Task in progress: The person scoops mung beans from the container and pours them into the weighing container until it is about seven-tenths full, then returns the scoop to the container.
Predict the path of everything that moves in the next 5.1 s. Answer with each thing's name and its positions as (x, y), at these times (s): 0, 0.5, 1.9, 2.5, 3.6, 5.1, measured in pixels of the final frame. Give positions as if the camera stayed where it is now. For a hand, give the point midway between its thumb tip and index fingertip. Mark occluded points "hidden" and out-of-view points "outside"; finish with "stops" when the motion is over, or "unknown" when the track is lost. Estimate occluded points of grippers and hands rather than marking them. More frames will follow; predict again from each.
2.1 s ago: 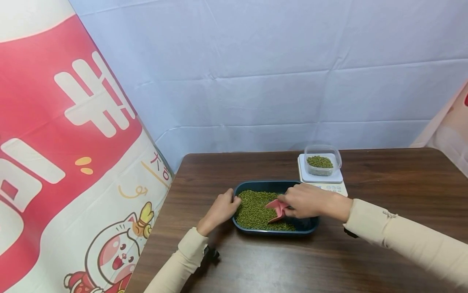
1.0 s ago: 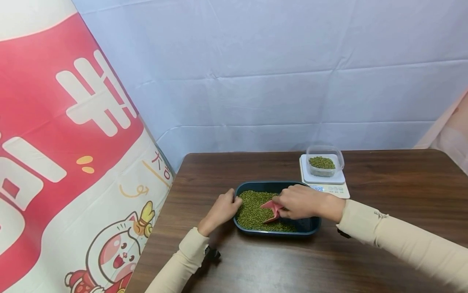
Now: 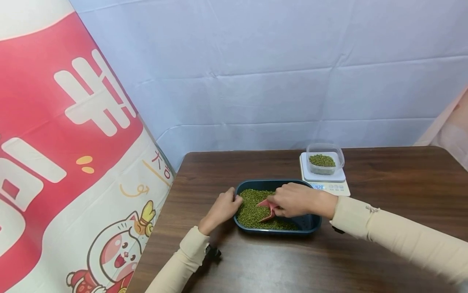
pink plastic scoop: (268, 209) (267, 209) (259, 212) (258, 212) (257, 213) (268, 203)
right hand: (280, 209) (279, 210) (269, 212) (271, 213) (276, 213) (289, 204)

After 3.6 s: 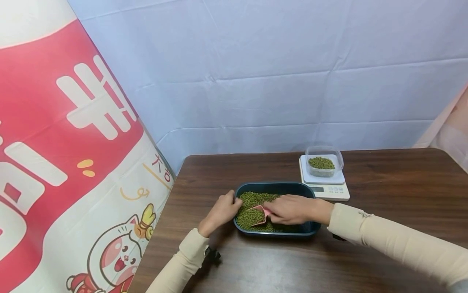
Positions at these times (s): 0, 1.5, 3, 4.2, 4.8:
pink plastic scoop: (257, 216) (267, 205) (288, 190) (312, 176) (321, 168)
right hand: (276, 216) (289, 206) (311, 192) (334, 181) (342, 173)

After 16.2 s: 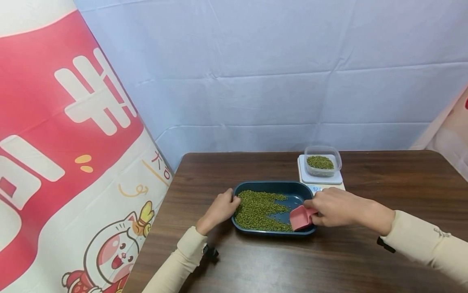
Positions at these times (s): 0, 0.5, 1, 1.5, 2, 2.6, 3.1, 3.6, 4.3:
pink plastic scoop: (301, 216) (296, 217) (290, 217) (283, 217) (275, 216) (270, 215) (267, 214) (262, 214) (254, 215)
right hand: (316, 216) (312, 216) (305, 217) (298, 217) (290, 216) (284, 214) (280, 214) (273, 214) (266, 215)

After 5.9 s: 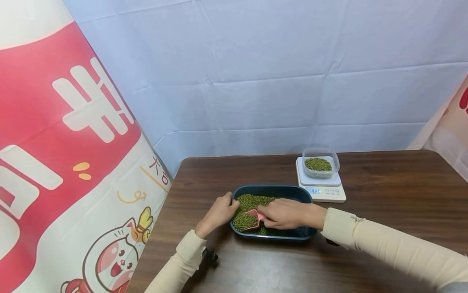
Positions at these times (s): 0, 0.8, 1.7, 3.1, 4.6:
pink plastic scoop: (252, 220) (254, 216) (263, 210) (281, 195) (304, 180)
right hand: (270, 220) (276, 216) (286, 211) (305, 197) (325, 183)

